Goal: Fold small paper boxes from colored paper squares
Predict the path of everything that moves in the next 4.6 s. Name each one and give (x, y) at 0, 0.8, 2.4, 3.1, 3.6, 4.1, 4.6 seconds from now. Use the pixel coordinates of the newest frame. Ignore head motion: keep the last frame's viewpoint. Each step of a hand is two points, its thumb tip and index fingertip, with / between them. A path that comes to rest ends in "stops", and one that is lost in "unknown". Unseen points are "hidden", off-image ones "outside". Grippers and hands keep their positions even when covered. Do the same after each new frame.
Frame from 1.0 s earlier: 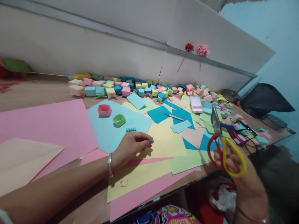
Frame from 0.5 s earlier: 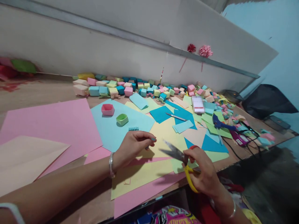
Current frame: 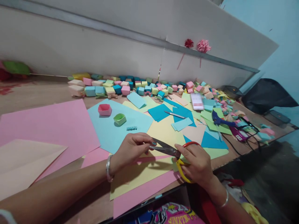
scissors with red and yellow handles: (178, 155) (175, 155) (208, 135) (211, 138) stops
small folded light blue paper strip: (154, 142) (150, 143) hidden (152, 134) (153, 134) (150, 135) (156, 149)
right hand: (181, 156)/(176, 145) (181, 156)/(173, 145) (211, 139)/(211, 135) (160, 138)/(156, 135) (160, 140)/(156, 137) (152, 141)/(152, 140) (154, 141)/(155, 140)

